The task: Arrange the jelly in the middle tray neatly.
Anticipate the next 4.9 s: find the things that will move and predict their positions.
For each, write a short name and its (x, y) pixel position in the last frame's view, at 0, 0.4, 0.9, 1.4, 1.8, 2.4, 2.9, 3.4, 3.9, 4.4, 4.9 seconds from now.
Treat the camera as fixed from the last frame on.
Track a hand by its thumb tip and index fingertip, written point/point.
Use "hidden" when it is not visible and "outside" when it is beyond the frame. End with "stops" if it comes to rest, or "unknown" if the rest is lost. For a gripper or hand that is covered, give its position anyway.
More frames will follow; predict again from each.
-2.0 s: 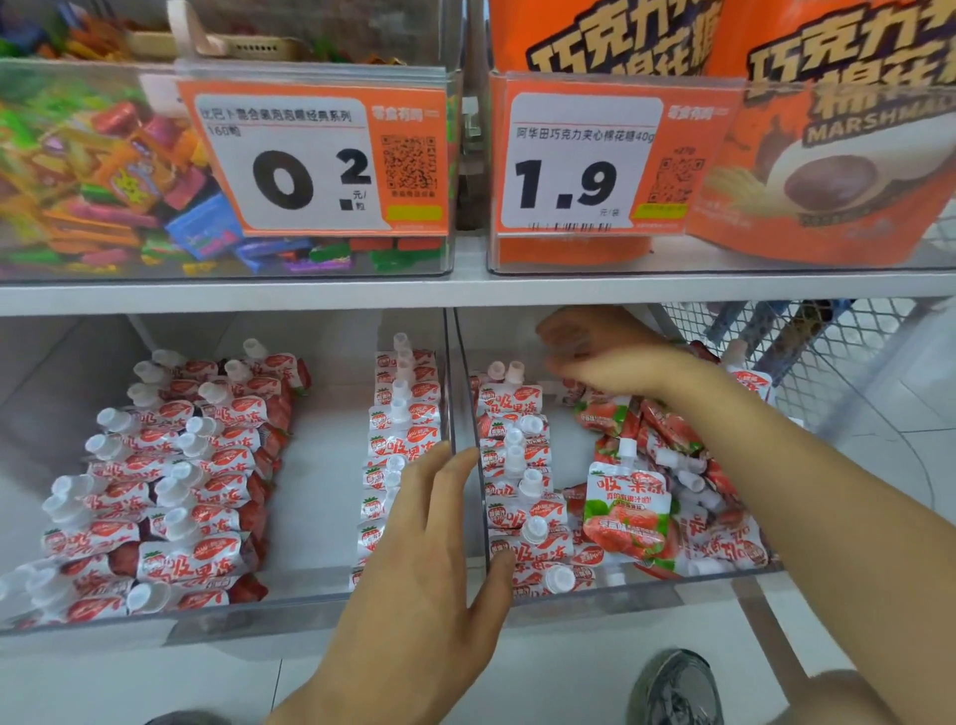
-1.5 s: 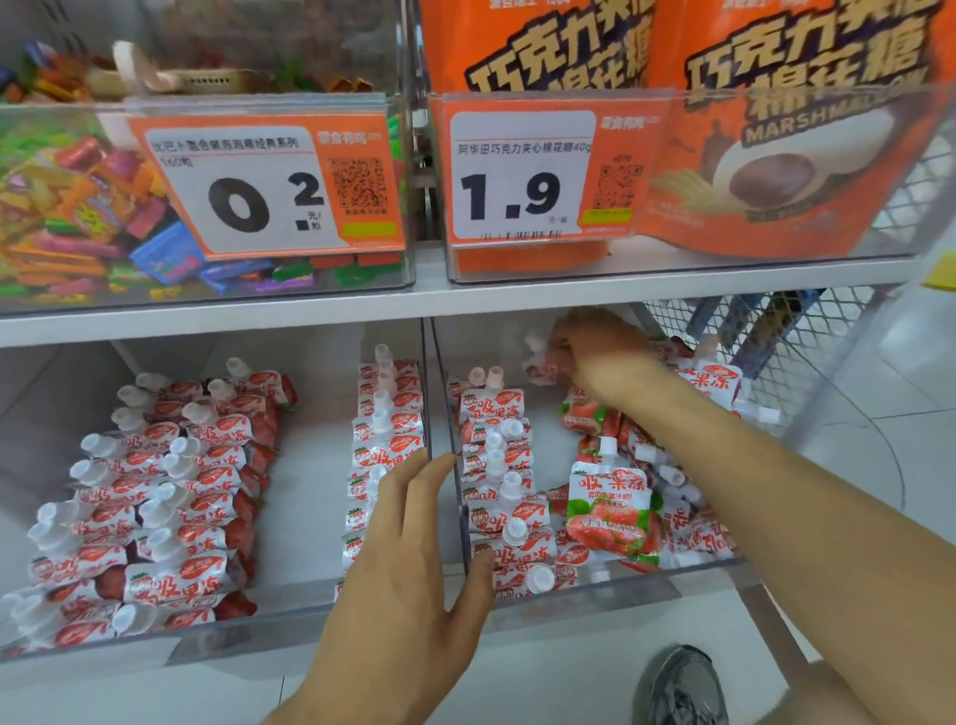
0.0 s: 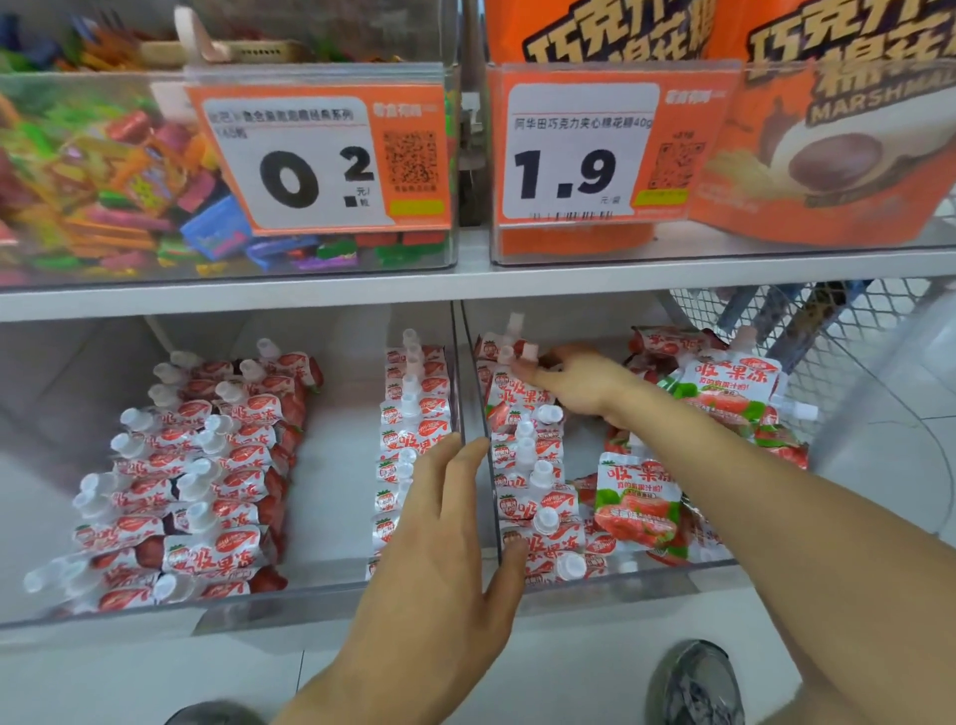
red and white jelly pouch: (638, 498) (638, 498) (638, 498) (638, 498) (638, 498) (638, 498) (638, 498) (638, 498) (638, 498) (638, 498) (697, 466)
left hand: (532, 543)/(501, 440) (534, 542)/(502, 439) (535, 543)/(499, 439) (535, 543)/(499, 438) (530, 546)/(498, 442) (526, 546)/(493, 445) (529, 542)/(498, 443) (530, 542)/(499, 440) (534, 539)/(502, 441) (530, 549)/(495, 446) (705, 472)/(636, 426)
right hand: (506, 360)/(524, 386) (485, 353)/(521, 372) (499, 348)/(529, 372) (483, 346)/(510, 353) (512, 332)/(511, 358) (509, 325)/(503, 342) (516, 414)/(548, 414) (522, 385)/(546, 401) (516, 397)/(532, 401) (573, 424)/(561, 397) (683, 527)/(654, 418)

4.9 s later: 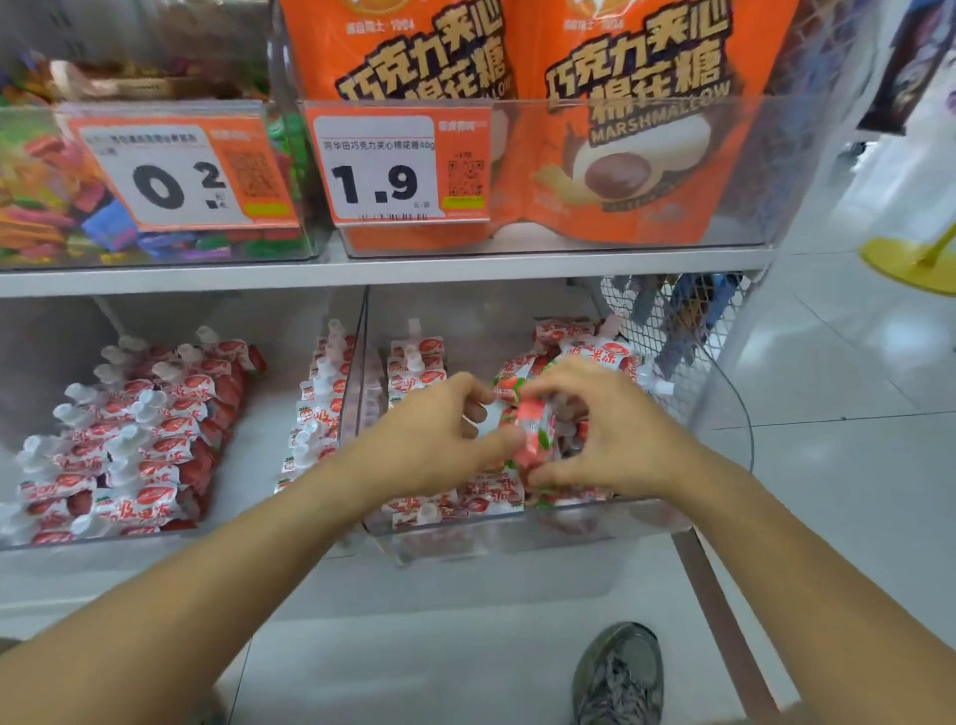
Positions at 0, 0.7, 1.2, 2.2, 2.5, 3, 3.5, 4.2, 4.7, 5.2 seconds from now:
red and white jelly pouch: (535, 431) (397, 372) (382, 378) (444, 406) (438, 379) (436, 387) (442, 384) (449, 390) stops
red and white jelly pouch: (493, 496) (493, 496) (514, 448) (489, 436) (459, 412) (457, 424) (462, 420) (472, 425) stops
red and white jelly pouch: hidden hidden hidden hidden (513, 398) (527, 363) (519, 375) (492, 379) stops
red and white jelly pouch: hidden (579, 363) (579, 363) (579, 363) hidden hidden hidden (613, 390) (626, 382) (626, 382)
left hand: (533, 433)/(498, 399) (377, 363)/(422, 366) (374, 380)/(392, 365) (489, 409)/(458, 395) (457, 398)/(447, 372) (453, 416)/(450, 379) (457, 411)/(455, 379) (471, 418)/(468, 380) (476, 420)/(472, 376) (478, 418)/(474, 373)
right hand: (526, 483)/(514, 393) (481, 467)/(468, 418) (508, 484)/(501, 438) (508, 468)/(517, 409) (520, 451)/(518, 373) (522, 390)/(536, 354) (561, 343)/(563, 339) (610, 353)/(616, 342) (538, 500)/(555, 445) (554, 491)/(550, 454)

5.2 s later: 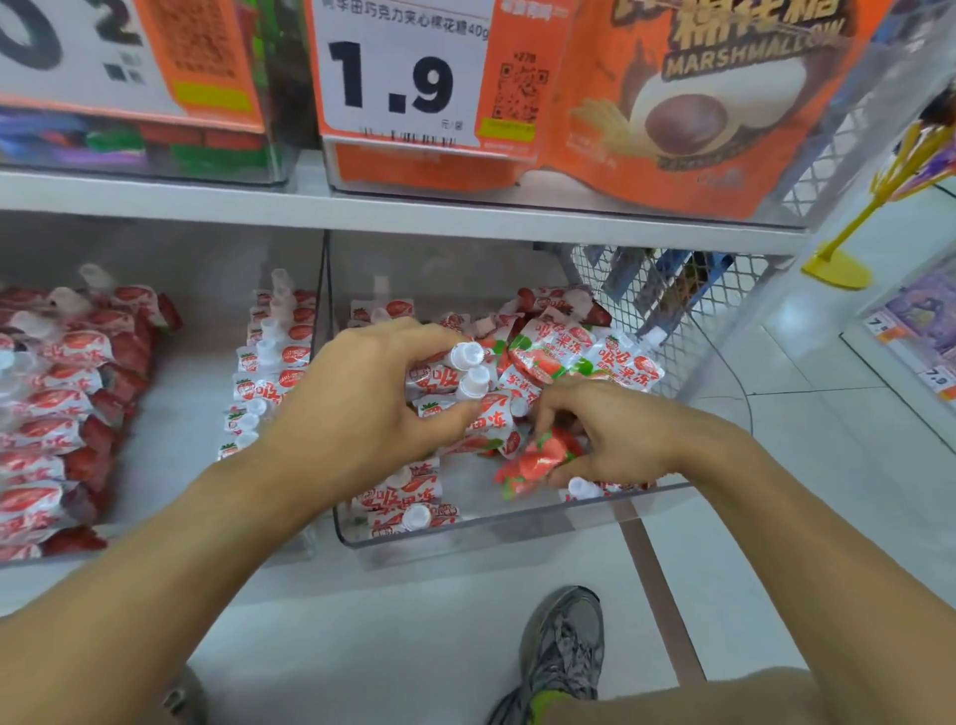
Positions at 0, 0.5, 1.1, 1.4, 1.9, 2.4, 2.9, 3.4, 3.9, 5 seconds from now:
red and white jelly pouch: (445, 374) (459, 369) (484, 442) stops
red and white jelly pouch: (475, 419) (490, 411) (494, 478) stops
red and white jelly pouch: (538, 460) (506, 504) stops
red and white jelly pouch: (520, 386) (520, 386) (520, 386) (520, 386) (483, 380) (495, 385) (469, 428) (476, 421) stops
red and white jelly pouch: (462, 329) (462, 329) (462, 329) (462, 329) (462, 329) (462, 329) (462, 329) (447, 337) (440, 370) (465, 387)
left hand: (485, 408)/(477, 352) (508, 394)/(491, 348) (503, 476)/(517, 423) (517, 468)/(501, 406) (501, 480)/(501, 450) (500, 439)/(491, 407) (343, 379)/(343, 303) (352, 369)/(341, 301) stops
right hand: (546, 482)/(541, 441) (558, 507)/(548, 487) (541, 489)/(536, 446) (542, 396)/(552, 372) (498, 411)/(480, 383) (496, 356)/(514, 373) (483, 429)/(437, 410) (437, 340)/(476, 331) (454, 391)/(462, 340) (453, 377)/(444, 365)

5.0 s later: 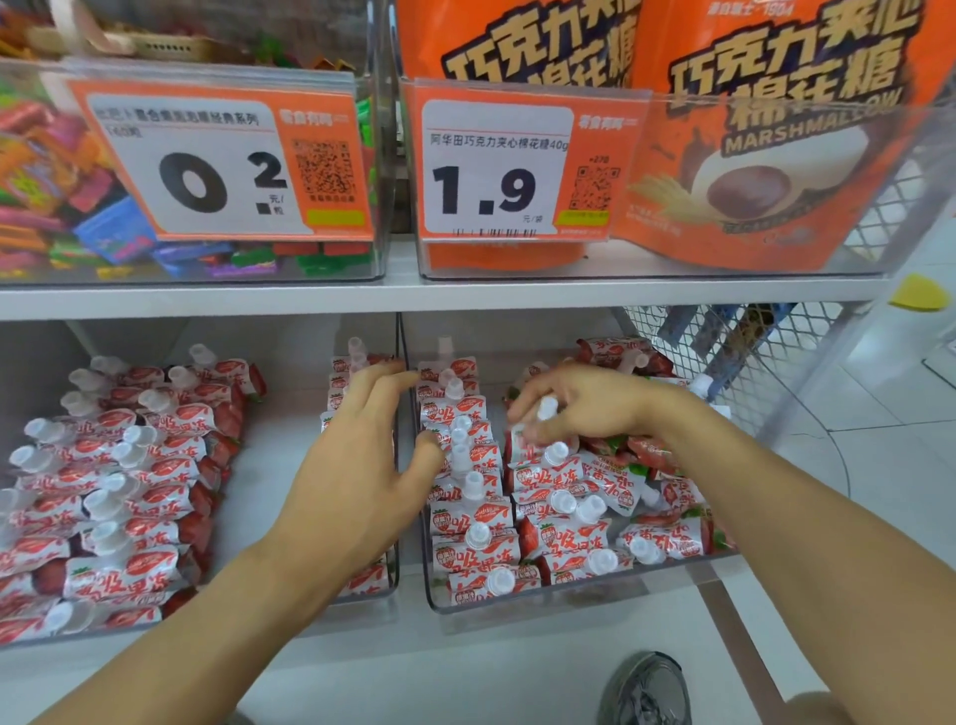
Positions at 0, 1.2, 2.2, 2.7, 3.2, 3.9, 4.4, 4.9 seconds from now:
red and white jelly pouch: hidden (528, 393) (521, 426) stops
red and white jelly pouch: hidden hidden (604, 410) (695, 401) (773, 473) (648, 479) (616, 360) (511, 387)
red and white jelly pouch: hidden (643, 468) (643, 468) (643, 468) (646, 448) (572, 439) (588, 376) (502, 376)
left hand: (434, 429)/(425, 366) (432, 432)/(424, 372) (430, 435)/(423, 374) (632, 461)/(630, 461) (673, 480)/(630, 440) (616, 493)/(578, 417) (444, 449)/(409, 365) (441, 447)/(420, 373)
right hand: (520, 432)/(510, 420) (526, 405)/(531, 369) (597, 434)/(623, 389) (716, 386)/(730, 374) (781, 444)/(786, 420) (631, 512)/(599, 404) (584, 372)/(615, 362) (496, 408)/(508, 367)

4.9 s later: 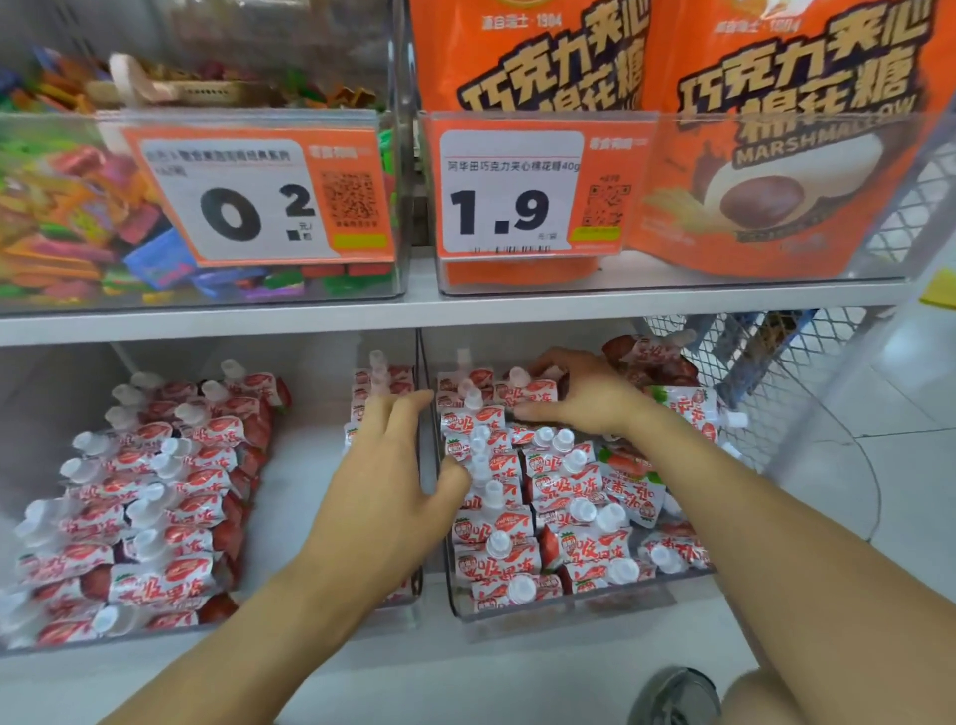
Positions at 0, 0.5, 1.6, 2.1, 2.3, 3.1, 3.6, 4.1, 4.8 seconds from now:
red and white jelly pouch: hidden hidden hidden hidden hidden hidden (604, 372) (649, 378) (523, 374)
right hand: (515, 417)/(526, 376) (529, 407)/(539, 357) (533, 425)/(545, 435) (538, 387)/(568, 361) (526, 386)/(542, 348) (513, 376)/(516, 381) (498, 368)/(508, 375) (636, 377)/(656, 329) (544, 340)/(551, 343)

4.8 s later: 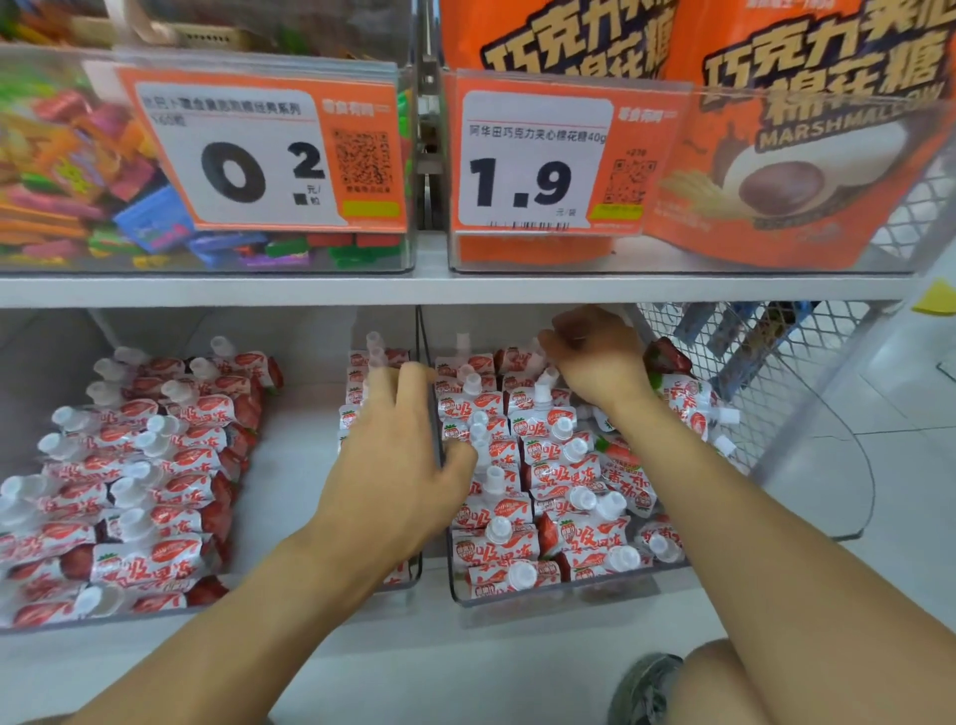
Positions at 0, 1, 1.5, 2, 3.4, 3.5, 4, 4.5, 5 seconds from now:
red and white jelly pouch: (665, 541) (665, 541) (665, 541) (665, 541) (692, 531) (707, 537) (652, 478) (571, 486) (565, 452)
red and white jelly pouch: (624, 475) (624, 475) (624, 475) (624, 475) (624, 475) (624, 475) (621, 473) (618, 470) (669, 445)
left hand: (462, 432)/(443, 383) (458, 433)/(447, 381) (658, 526)/(672, 493) (677, 553)/(652, 550) (664, 525)/(641, 522) (662, 555)/(641, 513) (674, 513)/(662, 442) (613, 465)/(560, 437) (598, 456)/(552, 424)
right hand: (545, 327)/(551, 330) (537, 334)/(517, 346) (654, 522)/(655, 509) (664, 522)/(666, 512) (676, 560)/(656, 546) (702, 579)/(679, 543) (688, 437)/(677, 419) (622, 507)/(590, 434) (648, 476)/(651, 440)

